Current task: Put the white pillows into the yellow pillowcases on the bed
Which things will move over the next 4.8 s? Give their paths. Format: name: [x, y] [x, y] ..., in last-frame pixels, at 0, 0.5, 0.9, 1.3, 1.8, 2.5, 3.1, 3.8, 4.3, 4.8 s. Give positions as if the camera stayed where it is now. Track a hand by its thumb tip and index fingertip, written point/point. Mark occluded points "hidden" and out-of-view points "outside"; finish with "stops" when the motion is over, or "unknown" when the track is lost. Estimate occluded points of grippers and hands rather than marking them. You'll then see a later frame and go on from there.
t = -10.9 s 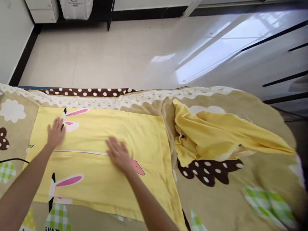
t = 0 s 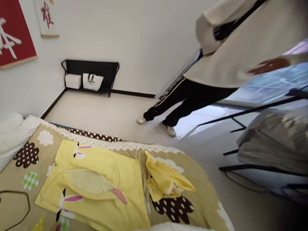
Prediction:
yellow rabbit-print pillowcase: [94, 182] [94, 182] [93, 164] [89, 165] [83, 161] [84, 162] [85, 160] [80, 162] [71, 168] [81, 158]
white pillow: hidden [166, 228] [144, 210] [123, 192] [123, 187] [125, 195] [122, 185] [118, 184] [118, 182] hidden

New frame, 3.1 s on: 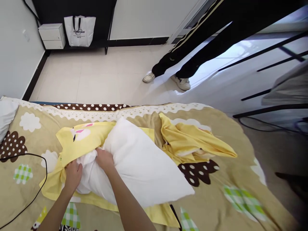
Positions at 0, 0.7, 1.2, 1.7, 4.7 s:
yellow rabbit-print pillowcase: [82, 144] [75, 148] [64, 159] [74, 144] [78, 157]
white pillow: [135, 166] [129, 166] [129, 163] hidden [104, 206]
left hand: [79, 163]/[78, 156] [75, 178]/[71, 167] [74, 179]/[65, 174] [73, 177]/[64, 170] [65, 220]/[64, 230]
right hand: [98, 155]/[96, 152] [92, 201]/[83, 191] [76, 168]/[72, 163] unknown

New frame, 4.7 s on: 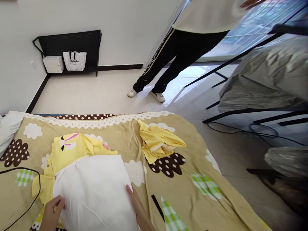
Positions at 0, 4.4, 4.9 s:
yellow rabbit-print pillowcase: [75, 151] [82, 167] [82, 167]
white pillow: [96, 194] [75, 207] [76, 208]
left hand: [64, 197]/[64, 209] [77, 210]/[81, 183] [60, 191]/[66, 179]

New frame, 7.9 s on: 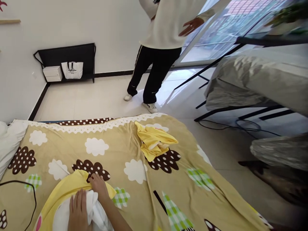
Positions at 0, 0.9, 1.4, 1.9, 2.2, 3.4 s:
yellow rabbit-print pillowcase: [72, 184] [74, 177] [74, 177] [79, 179] [80, 189] hidden
white pillow: [82, 213] [82, 209] [84, 208] [89, 211] [93, 217] hidden
left hand: [88, 218]/[87, 196] [77, 193]/[80, 185] [75, 193]/[75, 183] [77, 187]/[79, 184] [78, 214]/[81, 206] unknown
right hand: [91, 183]/[89, 183] [89, 213]/[86, 198] [96, 194]/[93, 185] [110, 208]/[110, 203] [116, 214]/[112, 203] unknown

